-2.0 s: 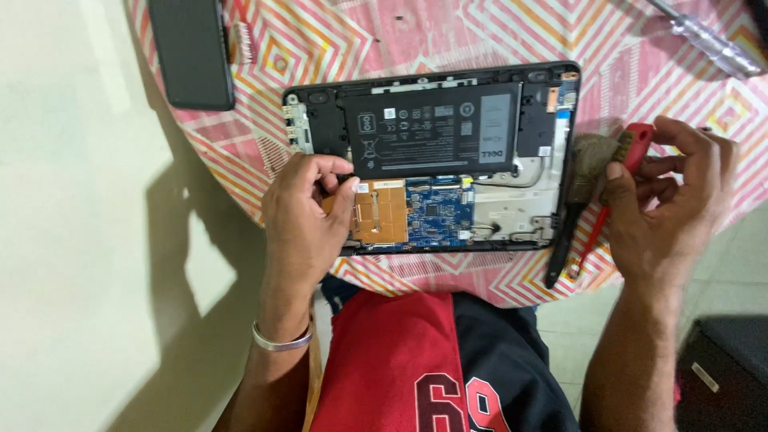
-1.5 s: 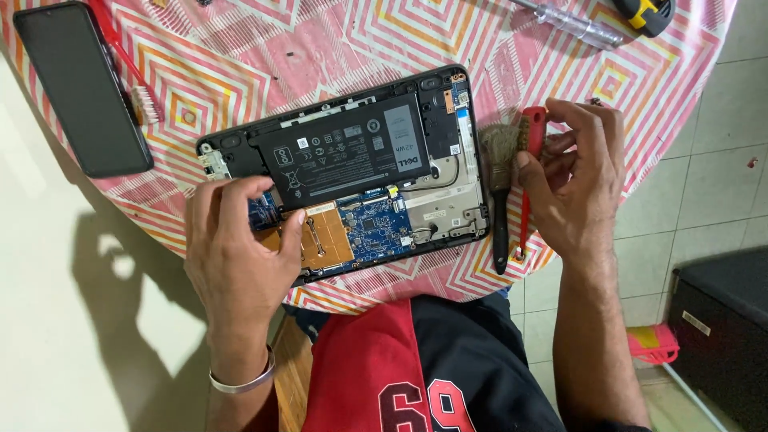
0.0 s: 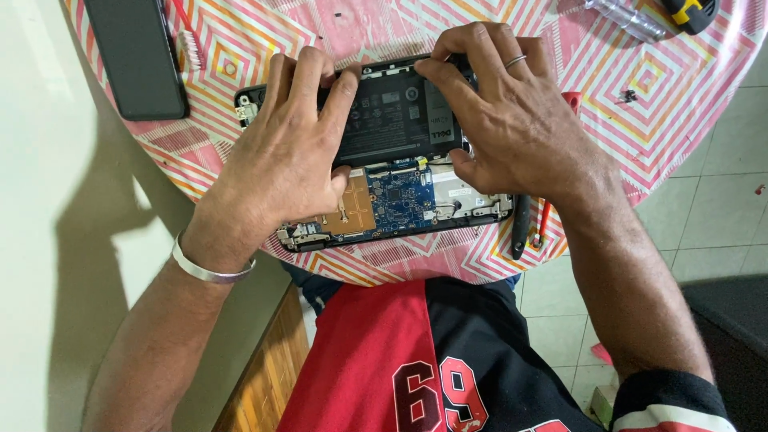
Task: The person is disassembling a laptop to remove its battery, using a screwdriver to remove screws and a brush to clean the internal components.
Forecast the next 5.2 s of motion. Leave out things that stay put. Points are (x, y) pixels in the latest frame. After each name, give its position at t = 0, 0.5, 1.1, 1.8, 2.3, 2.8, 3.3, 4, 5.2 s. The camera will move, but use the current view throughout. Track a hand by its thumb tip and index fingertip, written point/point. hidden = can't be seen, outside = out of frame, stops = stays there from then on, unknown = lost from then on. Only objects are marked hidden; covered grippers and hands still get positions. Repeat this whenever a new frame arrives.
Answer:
black Dell laptop battery: (384, 118) (375, 119) (377, 119) (397, 194) (399, 222) stops
black-handled paintbrush: (522, 212) (522, 212) (522, 212) (522, 212) (522, 212) (522, 212) (522, 212) (522, 212) (524, 184)
left hand: (343, 171)/(346, 72) (297, 121)/(303, 88) (296, 101)/(306, 88) (330, 225)/(343, 211) (343, 263)/(348, 269) (350, 269)/(348, 267) (337, 258)/(339, 259) (336, 266)/(341, 263) (294, 165)/(241, 131)
right hand: (460, 153)/(424, 64) (458, 151)/(405, 58) (459, 141)/(398, 81) (470, 176)/(453, 188) (461, 225)/(453, 235) (471, 229)/(455, 233) (458, 235)/(451, 230) (645, 88)/(644, 74) (522, 225)/(528, 169)

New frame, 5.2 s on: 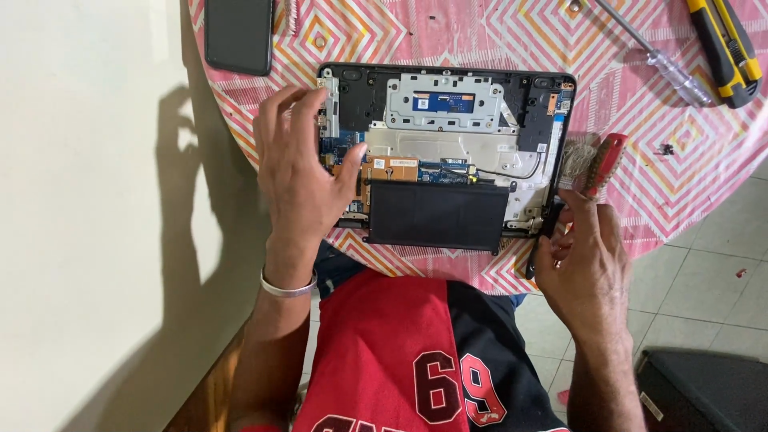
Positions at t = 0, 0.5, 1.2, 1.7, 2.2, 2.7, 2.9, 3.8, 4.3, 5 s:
black-handled paintbrush: (559, 204) (564, 200) (596, 183) (647, 160) (632, 145) (638, 141) (636, 140) (633, 130) (631, 129) (611, 129)
left hand: (362, 138)/(324, 95) (372, 128)/(351, 77) (377, 138)/(349, 79) (297, 83)/(295, 69) (344, 131)/(311, 92) (379, 137)/(329, 80) (376, 132)/(330, 81) (389, 106)/(336, 79) (369, 104)/(336, 75) (333, 89)/(331, 75)
right hand: (547, 243)/(564, 193) (546, 248)/(575, 184) (591, 236)/(612, 187) (627, 216)/(648, 181) (620, 196)/(633, 167) (630, 191)/(644, 168) (627, 189)/(641, 168) (621, 185)/(637, 157) (619, 184)/(637, 156) (434, 144)/(446, 123)

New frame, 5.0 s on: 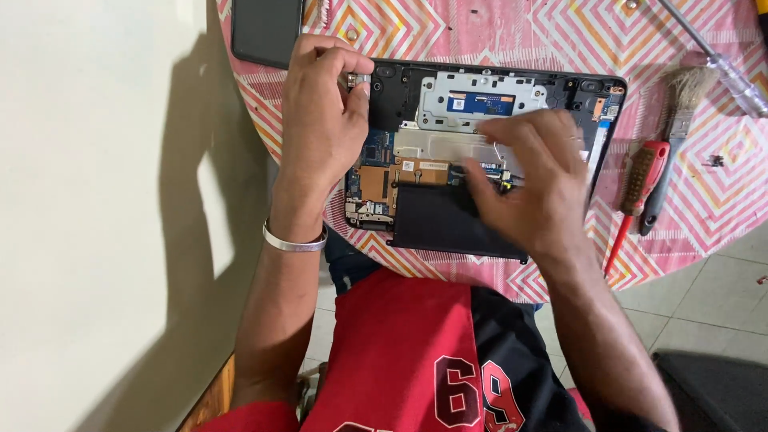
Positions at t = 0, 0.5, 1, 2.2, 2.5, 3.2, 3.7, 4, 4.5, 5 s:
small black laptop speaker module: (388, 98) (388, 98) (391, 96) (391, 98) (388, 94) (396, 89) (462, 82) (470, 97) (421, 126) (398, 112)
left hand: (366, 86)/(366, 72) (372, 84)/(367, 70) (366, 94)/(365, 76) (388, 70)/(375, 69) (377, 63)/(374, 68) (369, 67)/(371, 58) (302, 81)/(318, 75) (307, 112)/(326, 107) (324, 129)/(342, 133) (380, 109)/(370, 109)
right hand: (473, 150)/(488, 128) (388, 130)/(401, 87) (399, 129)/(411, 73) (400, 132)/(402, 75) (396, 124)/(389, 84) (367, 127)/(394, 53) (447, 132)/(451, 33) (451, 145)/(461, 55) (560, 159)/(598, 88) (631, 211)/(674, 195)

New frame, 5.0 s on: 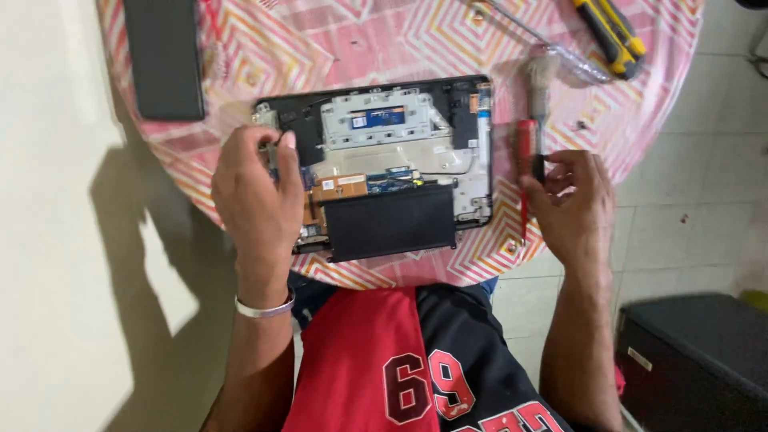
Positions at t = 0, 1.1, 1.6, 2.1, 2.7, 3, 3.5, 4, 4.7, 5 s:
black-handled paintbrush: (539, 122) (382, 115) (269, 71) (264, 88) (239, 84) (243, 94) (307, 16) (348, 24) (589, 99) (634, 134)
small black laptop speaker module: (306, 138) (353, 144) (354, 139) (354, 140) (350, 135) (351, 135) (353, 138) (339, 142) (297, 128) (291, 129)
left hand: (288, 139)/(279, 141) (354, 155)/(334, 144) (356, 161)/(333, 136) (354, 159)/(333, 137) (350, 156)/(337, 142) (352, 157)/(339, 141) (356, 158)/(341, 143) (343, 153)/(329, 146) (284, 131)/(274, 142) (310, 142)/(271, 94)
right hand: (530, 182)/(557, 162) (426, 130)/(423, 106) (299, 69)/(298, 75) (294, 85)/(281, 83) (277, 79)/(268, 73) (290, 90)/(277, 81) (335, 31)/(326, 30) (375, 24)/(361, 14) (630, 111)/(623, 96) (680, 151)/(669, 136)

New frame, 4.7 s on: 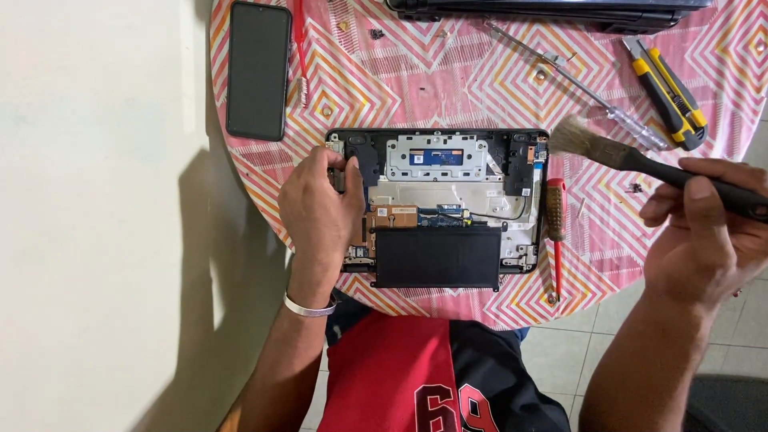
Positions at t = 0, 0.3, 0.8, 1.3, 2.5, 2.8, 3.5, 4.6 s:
black-handled paintbrush: (654, 168) (693, 203) (689, 217) (688, 220) (615, 231) (614, 229) stops
left hand: (351, 160)/(341, 169) (376, 174)/(347, 127) (365, 181)/(348, 130) (361, 175)/(348, 132) (292, 167)/(322, 150) (368, 196)/(377, 173) (382, 214)/(389, 193) (335, 153)/(334, 150)
right hand: (694, 183)/(687, 166) (742, 226)/(729, 208) (732, 243)/(721, 232) (737, 259)/(719, 248) (626, 247)/(640, 238) (545, 205)/(548, 199) (389, 215)/(392, 211) (353, 141)/(348, 140)

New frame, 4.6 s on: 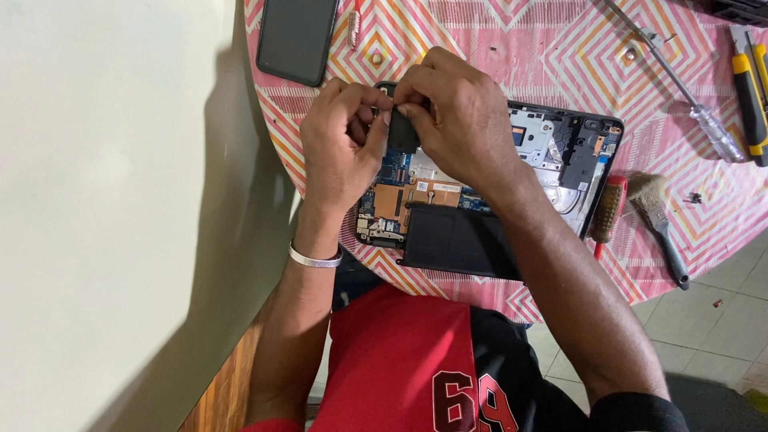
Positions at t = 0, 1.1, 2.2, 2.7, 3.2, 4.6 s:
black-handled paintbrush: (662, 233) (662, 233) (684, 239) (682, 236) (689, 242) (724, 239)
left hand: (383, 111)/(384, 108) (399, 110)/(406, 111) (439, 152)/(436, 110) (442, 146)/(432, 109) (439, 141)/(436, 108) (586, 154)/(588, 144)
right hand: (406, 100)/(401, 98) (715, 212)/(711, 202) (672, 244)/(689, 234) (677, 242)/(690, 226) (666, 251)/(683, 239) (587, 181)/(629, 160)

